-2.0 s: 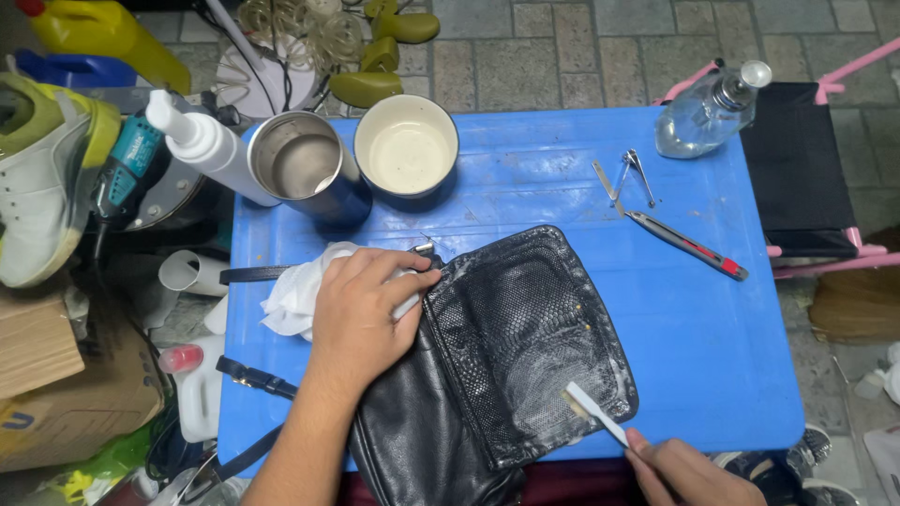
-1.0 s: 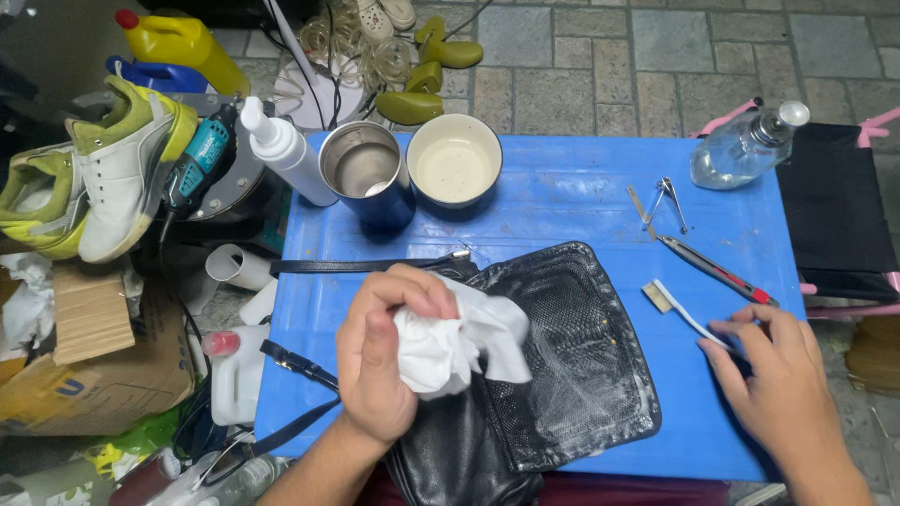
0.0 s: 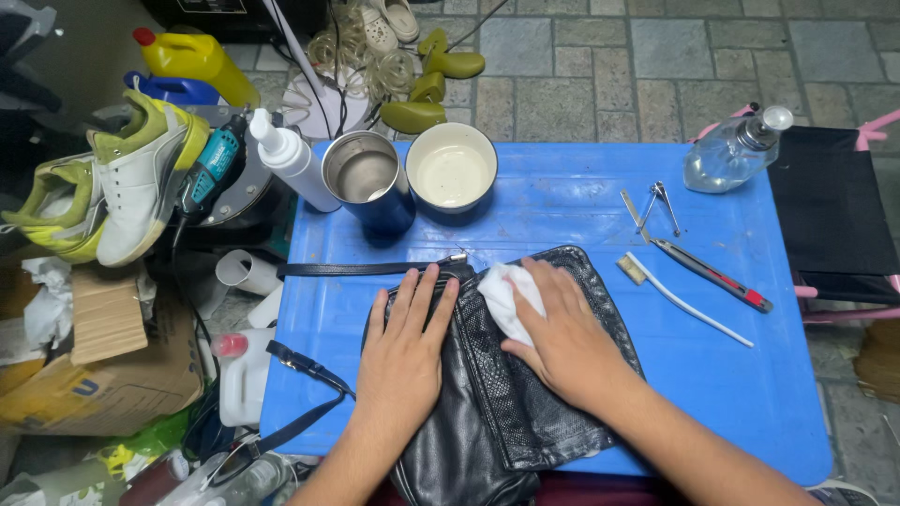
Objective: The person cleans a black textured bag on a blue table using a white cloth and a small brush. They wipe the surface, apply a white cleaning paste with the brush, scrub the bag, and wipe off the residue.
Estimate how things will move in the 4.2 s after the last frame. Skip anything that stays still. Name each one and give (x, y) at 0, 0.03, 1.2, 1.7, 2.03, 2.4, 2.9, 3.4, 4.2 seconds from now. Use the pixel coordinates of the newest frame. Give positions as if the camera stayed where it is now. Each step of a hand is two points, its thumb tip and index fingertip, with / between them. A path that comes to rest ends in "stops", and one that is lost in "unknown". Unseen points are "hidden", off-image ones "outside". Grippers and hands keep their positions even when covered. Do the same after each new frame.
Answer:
black leather bag: (485, 379) (484, 379) (479, 375) (481, 361) (483, 373) (491, 364) (486, 368) (484, 373) (499, 371)
white cloth: (509, 298) (508, 306) (472, 283) (509, 398) (479, 296) (551, 394) (592, 283) (567, 255) (580, 251)
left hand: (431, 337)/(449, 276) (431, 336)/(448, 276) (423, 332)/(415, 278) (414, 334)/(411, 273) (417, 337)/(419, 273) (421, 326)/(419, 270) (441, 343)/(480, 295) (497, 375)/(475, 288) (511, 360)/(458, 266)
right hand: (504, 349)/(510, 285) (508, 362)/(514, 305) (472, 317)/(465, 297) (539, 448)/(487, 420) (472, 350)/(461, 307) (546, 467)/(521, 405) (568, 323)/(570, 273) (538, 304)/(536, 254) (558, 296)/(564, 247)

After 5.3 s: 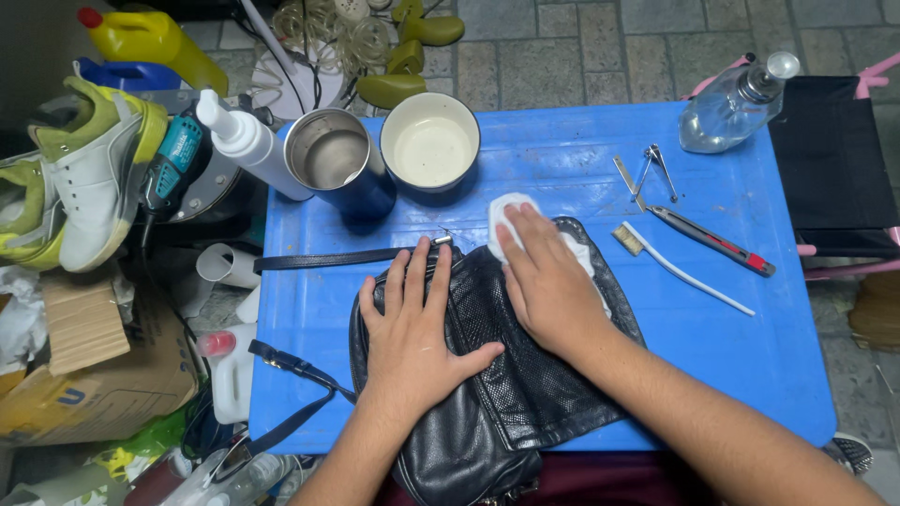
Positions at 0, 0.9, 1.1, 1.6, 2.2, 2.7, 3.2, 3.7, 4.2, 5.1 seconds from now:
white cloth: (527, 232) (563, 215) (613, 265) (617, 308) (595, 402) (608, 402) (641, 398) (647, 324) (600, 354) (675, 254)
left hand: (497, 353)/(441, 249) (505, 349)/(427, 246) (506, 346)/(426, 246) (509, 349)/(530, 291) (531, 326)/(562, 281) (571, 335)/(597, 279) (574, 332)/(588, 261) (565, 502)/(565, 416) (477, 344)/(433, 268) (626, 342)/(579, 246)
right hand: (503, 277)/(495, 227) (544, 266)/(544, 210) (587, 318)/(595, 263) (598, 361)/(591, 307) (590, 450)/(557, 425) (547, 439)/(565, 428) (601, 436)/(583, 397) (572, 322)/(575, 280) (541, 391)/(534, 359) (716, 234)/(702, 210)

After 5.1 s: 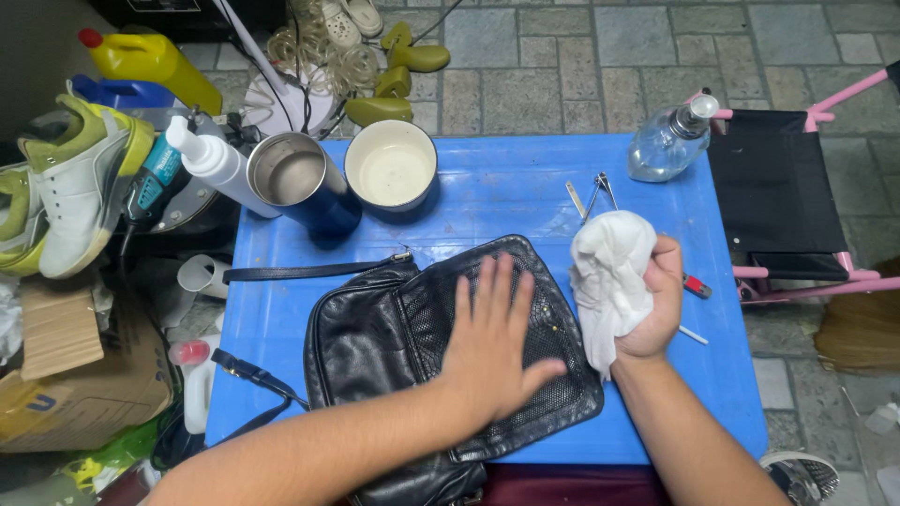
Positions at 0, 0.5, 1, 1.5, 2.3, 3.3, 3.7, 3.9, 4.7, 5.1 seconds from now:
black leather bag: (439, 368) (443, 364) (442, 371) (442, 367) (438, 375) (425, 382) (477, 404) (509, 417) (490, 394) (437, 375)
white cloth: (612, 281) (651, 274) (663, 278) (660, 279) (539, 304) (584, 430) (590, 400) (592, 385) (604, 312) (596, 319)
left hand: (567, 364)/(524, 271) (553, 363)/(503, 270) (550, 317)/(494, 228) (590, 337)/(550, 234) (410, 392)/(405, 343) (344, 345)/(316, 305) (360, 426)/(331, 425) (386, 481)/(355, 475) (416, 322)/(422, 293) (323, 326)/(301, 297)
right hand: (647, 263)/(636, 240) (691, 260)/(680, 243) (701, 265)/(691, 249) (706, 266)/(694, 248) (492, 327)/(487, 288) (584, 424)/(577, 388) (618, 456)/(621, 426) (618, 444)/(619, 409) (572, 343)/(501, 305) (532, 286)/(558, 266)

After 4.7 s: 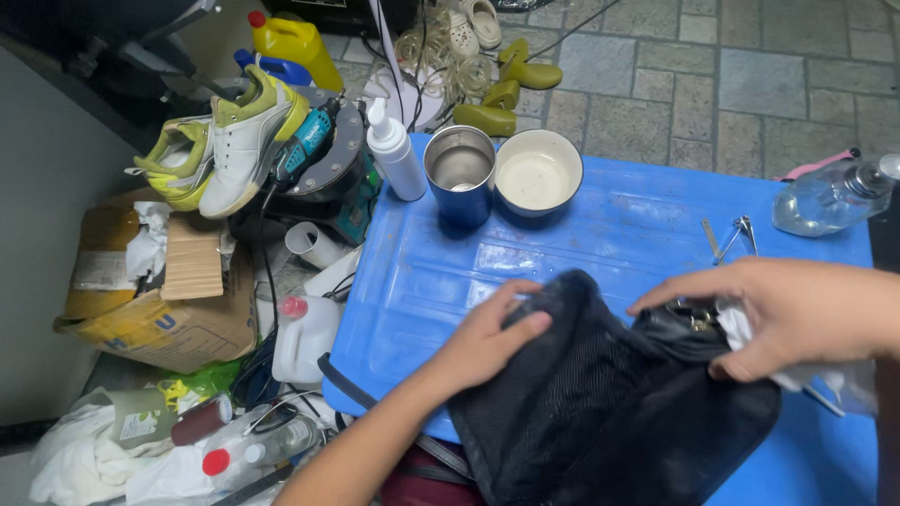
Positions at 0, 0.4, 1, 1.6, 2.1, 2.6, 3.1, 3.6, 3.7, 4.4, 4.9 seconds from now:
black leather bag: (612, 408) (555, 377) (553, 371) (550, 371) (556, 370) (550, 362) (559, 374) (556, 366) (556, 366) (554, 365) (548, 363)
white cloth: (766, 351) (742, 358) (733, 426) (627, 350) (524, 346) (476, 315) (453, 321) (442, 283) (451, 279) (458, 298) (454, 297)
small white brush: (818, 399) (818, 399) (818, 399) (818, 399) (818, 399) (766, 332) (621, 184) (597, 169) (623, 202) (672, 329) (672, 275)
left hand: (543, 321)/(544, 294) (445, 306)/(425, 274) (433, 329)/(424, 303) (515, 356)/(480, 285) (518, 380)/(519, 316) (483, 330)/(498, 296) (527, 302)/(509, 294) (516, 291)/(518, 274) (526, 303)/(531, 288) (548, 269)/(548, 247) (544, 266)/(535, 251)
right hand: (721, 375)/(636, 323) (672, 310)/(700, 296) (666, 368)/(705, 366) (645, 401)/(630, 335) (616, 398)/(615, 351) (766, 354)/(783, 342) (625, 208)/(631, 203) (604, 193)/(601, 178) (646, 232)/(633, 210) (674, 358)/(655, 330) (662, 311)/(651, 288)

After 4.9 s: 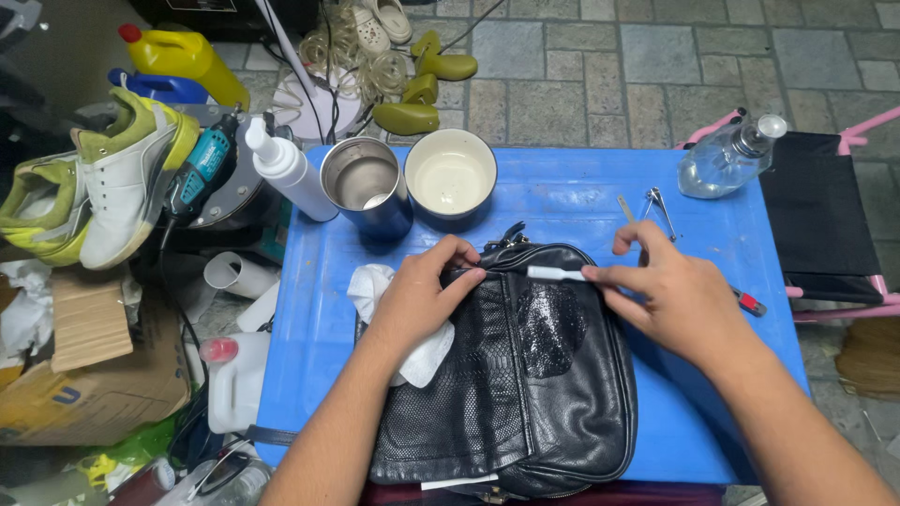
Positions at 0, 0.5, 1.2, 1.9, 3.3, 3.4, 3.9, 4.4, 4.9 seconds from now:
small white brush: (593, 277) (588, 275) (509, 173) (595, 287) (641, 318) (630, 366) (646, 423) (624, 462) (634, 364)
right hand: (596, 303)/(582, 282) (600, 304)/(589, 279) (522, 194)/(517, 184) (594, 307)/(575, 285) (647, 352)/(628, 327) (638, 380)/(612, 352) (645, 438)/(621, 411) (643, 459)/(617, 439) (671, 385)/(650, 361)

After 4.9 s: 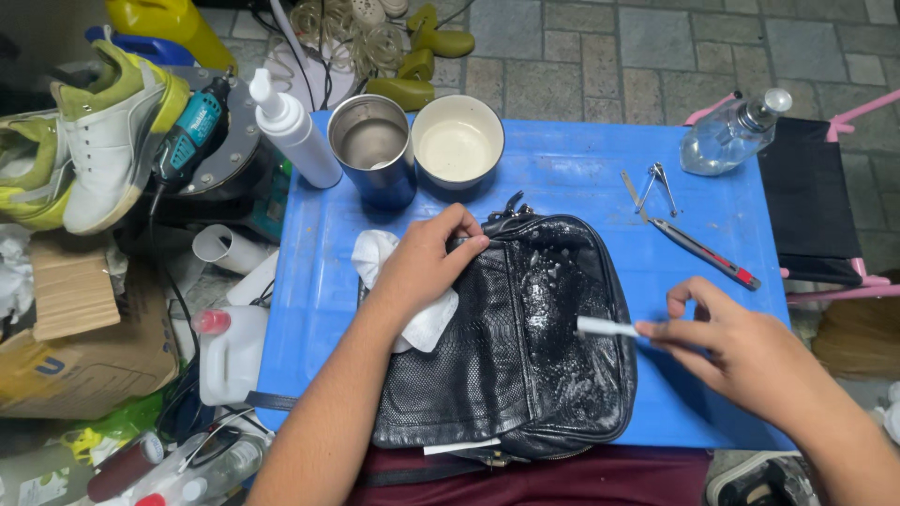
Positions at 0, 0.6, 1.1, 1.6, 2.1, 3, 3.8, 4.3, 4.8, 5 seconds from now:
small white brush: (640, 330) (489, 143) (625, 293) (625, 290) (633, 251) (551, 239) (650, 313) (595, 417) (661, 355) (629, 328)
left hand: (486, 240)/(476, 234) (491, 242)/(478, 236) (484, 237)/(473, 233) (482, 240)/(472, 237) (493, 253)/(472, 232) (452, 216)/(447, 219) (477, 226)/(468, 231) stops
right hand: (670, 356)/(650, 332) (514, 160)/(509, 154) (653, 311)/(639, 289) (651, 306)/(638, 287) (633, 291)/(626, 270) (564, 264)/(557, 247) (645, 348)/(639, 332) (633, 426)/(613, 404) (667, 372)/(658, 357) (652, 348)/(644, 334)

